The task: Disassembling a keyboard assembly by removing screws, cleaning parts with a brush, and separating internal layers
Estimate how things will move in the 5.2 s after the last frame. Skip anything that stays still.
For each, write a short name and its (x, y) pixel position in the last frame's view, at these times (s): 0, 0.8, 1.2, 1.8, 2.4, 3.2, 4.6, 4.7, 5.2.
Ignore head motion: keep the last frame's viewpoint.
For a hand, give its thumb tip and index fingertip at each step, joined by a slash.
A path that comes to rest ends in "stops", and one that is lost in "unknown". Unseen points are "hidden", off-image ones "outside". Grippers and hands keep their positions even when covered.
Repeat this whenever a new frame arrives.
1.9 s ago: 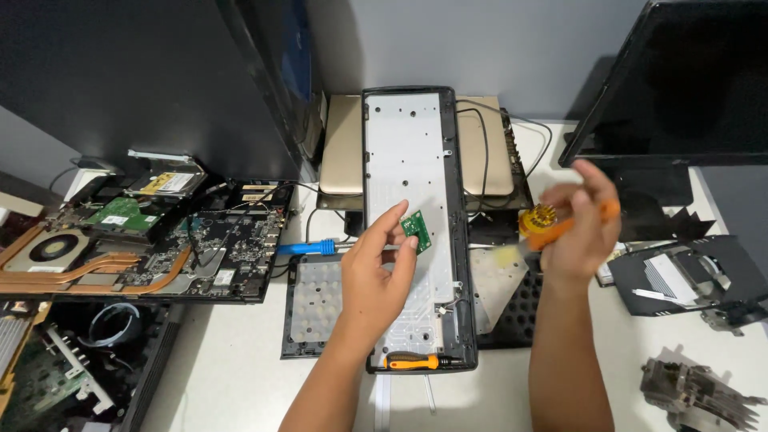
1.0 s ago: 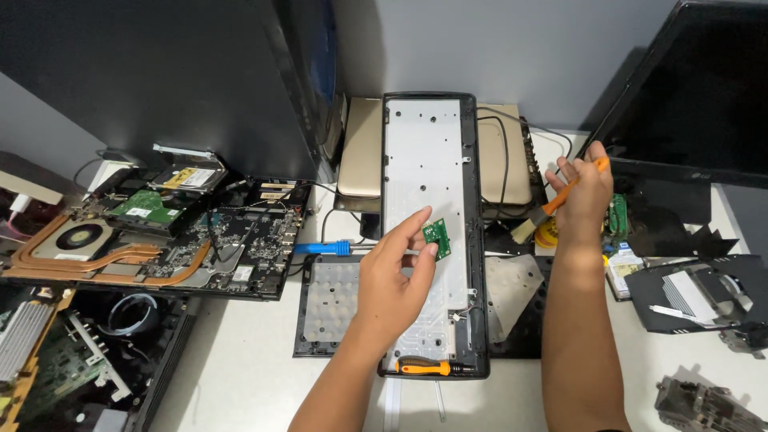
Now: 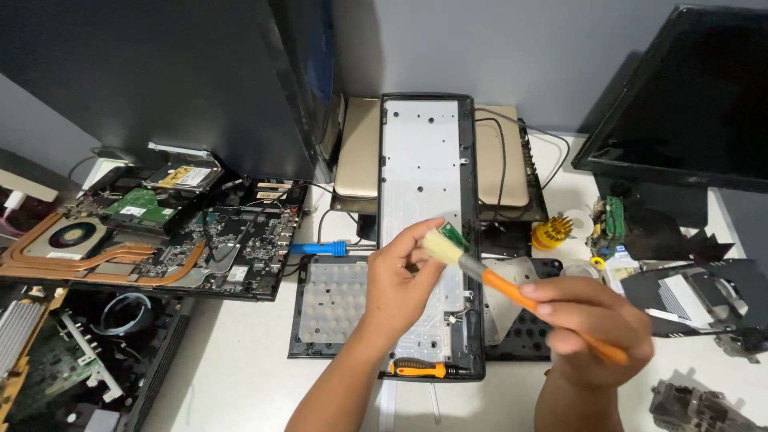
orange-handled brush: (524, 298) (544, 272) (526, 276) (511, 268) (513, 277) (585, 306) (517, 313) (537, 292) (518, 301)
small green and brown circuit board: (452, 236) (429, 235) (432, 236) (439, 235) (443, 240) (448, 246) (453, 237) (452, 237) (448, 229)
left hand: (442, 255)/(443, 223) (423, 246)/(414, 224) (427, 247)/(418, 220) (433, 244)/(428, 214) (435, 249)/(434, 214) (442, 260)/(435, 214) (454, 255)/(430, 241) (448, 251)/(432, 241) (448, 248)/(428, 233)
right hand: (561, 341)/(543, 312) (577, 314)/(559, 294) (564, 303)/(549, 295) (531, 292)/(513, 278) (553, 322)/(517, 286) (629, 352)/(672, 316) (559, 361)/(560, 315) (578, 334)/(585, 296) (564, 347)/(561, 307)

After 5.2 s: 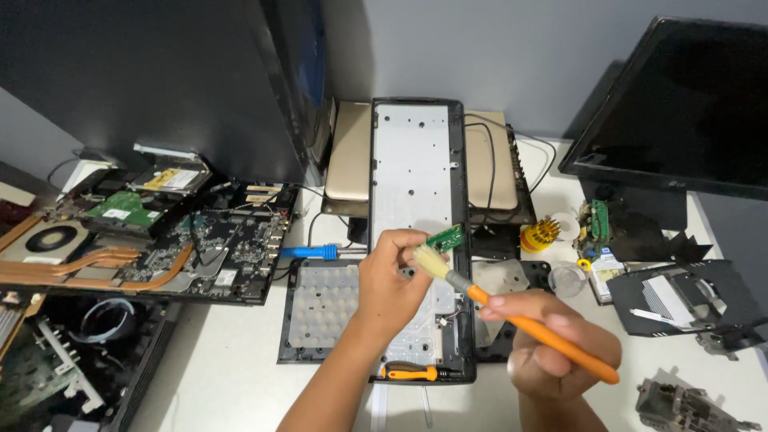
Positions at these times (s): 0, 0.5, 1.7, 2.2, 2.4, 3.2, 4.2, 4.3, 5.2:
orange-handled brush: (515, 316) (504, 324) (562, 318) (526, 304) (545, 274) (491, 285) (528, 265) (535, 275) (501, 279)
small green and brown circuit board: (443, 240) (441, 242) (430, 243) (433, 227) (435, 230) (457, 269) (464, 302) (461, 307) (434, 325)
left hand: (442, 259)/(422, 244) (437, 259)/(420, 249) (428, 248)/(434, 232) (420, 237)/(440, 240) (420, 240)/(436, 250) (461, 279)/(461, 265) (460, 317)/(470, 299) (460, 320)/(466, 310) (452, 300)/(466, 288)
right hand: (562, 363)/(558, 322) (531, 372)/(534, 333) (605, 380)/(617, 344) (566, 359)/(564, 322) (559, 316)/(562, 298) (489, 281)/(469, 264) (499, 258)/(496, 238) (510, 262)/(497, 250) (475, 271)/(478, 277)

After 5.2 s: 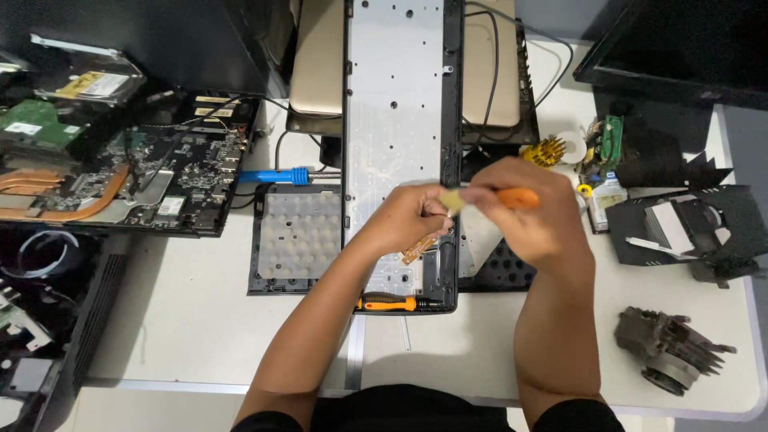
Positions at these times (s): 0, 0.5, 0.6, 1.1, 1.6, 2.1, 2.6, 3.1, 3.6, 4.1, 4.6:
orange-handled brush: (497, 197) (505, 197) (491, 202) (515, 239) (507, 257) (509, 254) (504, 252) (502, 251) (501, 250) (513, 248) (557, 241)
left hand: (440, 222)/(455, 209) (421, 232)/(431, 232) (420, 234)/(432, 235) (427, 238)/(434, 231) (428, 257)/(434, 235) (437, 249)/(440, 238) (438, 232)/(442, 232) (434, 239)/(436, 229) (437, 229)/(437, 232) (435, 226)/(436, 225) (433, 235)/(437, 232)
right hand: (466, 188)/(470, 194) (480, 198)/(478, 167) (475, 205)/(470, 162) (455, 242)/(449, 230) (452, 248)/(450, 225) (459, 238)/(452, 233) (458, 237)/(450, 233) (454, 236)/(454, 228) (454, 235)/(450, 228) (475, 221)/(471, 215) (536, 210)/(538, 214)

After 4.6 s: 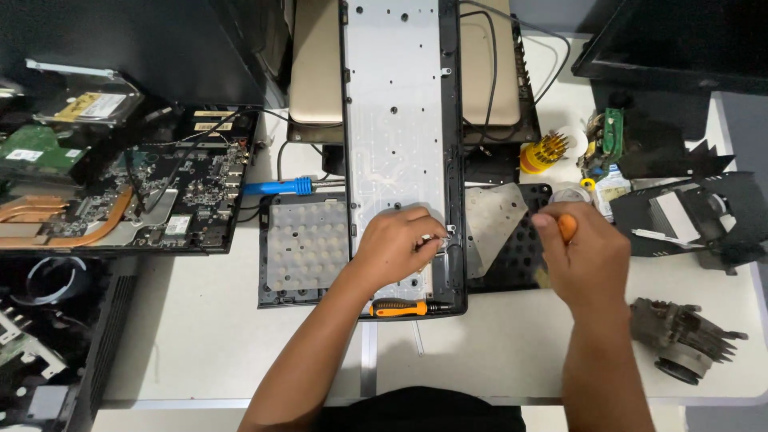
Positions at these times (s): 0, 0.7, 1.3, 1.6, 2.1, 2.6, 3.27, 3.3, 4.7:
orange-handled brush: (560, 240) (512, 196) (533, 225) (500, 249) stops
orange and black screwdriver: (409, 308) (409, 308) (409, 308) (409, 308) (409, 308) (394, 308) (500, 217) (511, 208) (495, 227)
left hand: (437, 241)/(441, 238) (438, 249)/(436, 245) (387, 197)/(387, 178) (387, 194)/(377, 162) (363, 179)/(340, 140) stops
right hand: (539, 212)/(541, 215) (506, 204)/(506, 190) (519, 247)/(520, 236) (474, 323)/(474, 274) (484, 263)/(477, 264) (391, 307)/(384, 299) (487, 235)/(513, 197) (491, 229)/(528, 180) (487, 230)/(513, 212)

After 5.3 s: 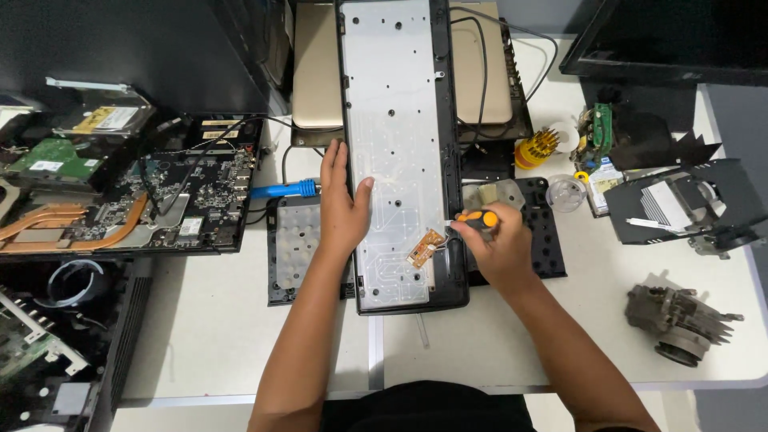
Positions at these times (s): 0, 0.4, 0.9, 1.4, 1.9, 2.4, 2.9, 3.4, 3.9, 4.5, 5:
left hand: (365, 180)/(341, 144) (367, 180)/(342, 144) (366, 179)/(341, 144) (372, 183)/(359, 145) (480, 226)/(489, 222) (485, 227)/(486, 212) (488, 227)/(499, 217) (487, 247)/(489, 225) (481, 220)/(471, 201) (484, 228)/(474, 212) (486, 230)/(488, 218)
right hand: (459, 220)/(489, 204) (455, 221)/(480, 202) (461, 224)/(470, 202) (462, 228)/(462, 216) (463, 226)/(466, 219) (463, 223)/(469, 215) (474, 216)/(465, 207) (467, 237)/(476, 221) (475, 206)/(473, 198) (457, 229)/(472, 202) (474, 222)/(475, 207)

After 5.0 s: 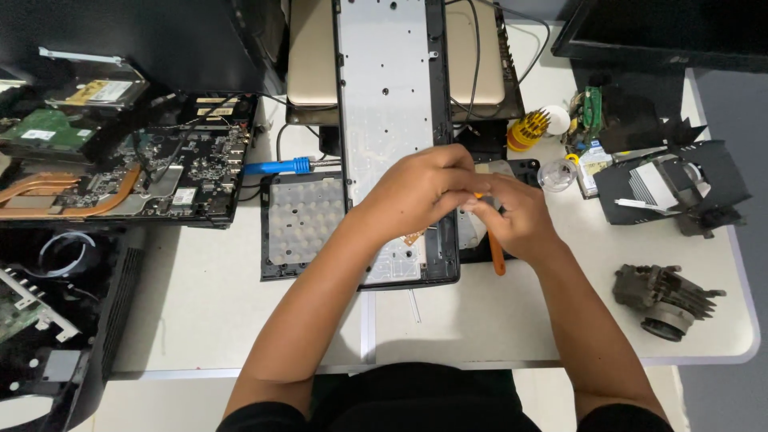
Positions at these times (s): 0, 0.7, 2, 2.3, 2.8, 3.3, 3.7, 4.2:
orange and black screwdriver: (473, 196) (471, 199) (473, 191) (475, 196) (480, 195) (473, 200) (487, 177) (510, 179)
left hand: (477, 201)/(479, 189) (480, 209)/(485, 195) (479, 191)/(487, 183) (490, 206)/(489, 185) (496, 208)/(496, 183) (496, 212)/(489, 186) (443, 208)/(449, 197) (447, 205)/(447, 204)
right hand: (466, 197)/(467, 182) (469, 201)/(465, 187) (476, 199)/(484, 184) (474, 199)/(480, 184) (474, 195)/(485, 188) (466, 198)/(479, 190) (494, 181)/(510, 150) (519, 182)/(545, 152)

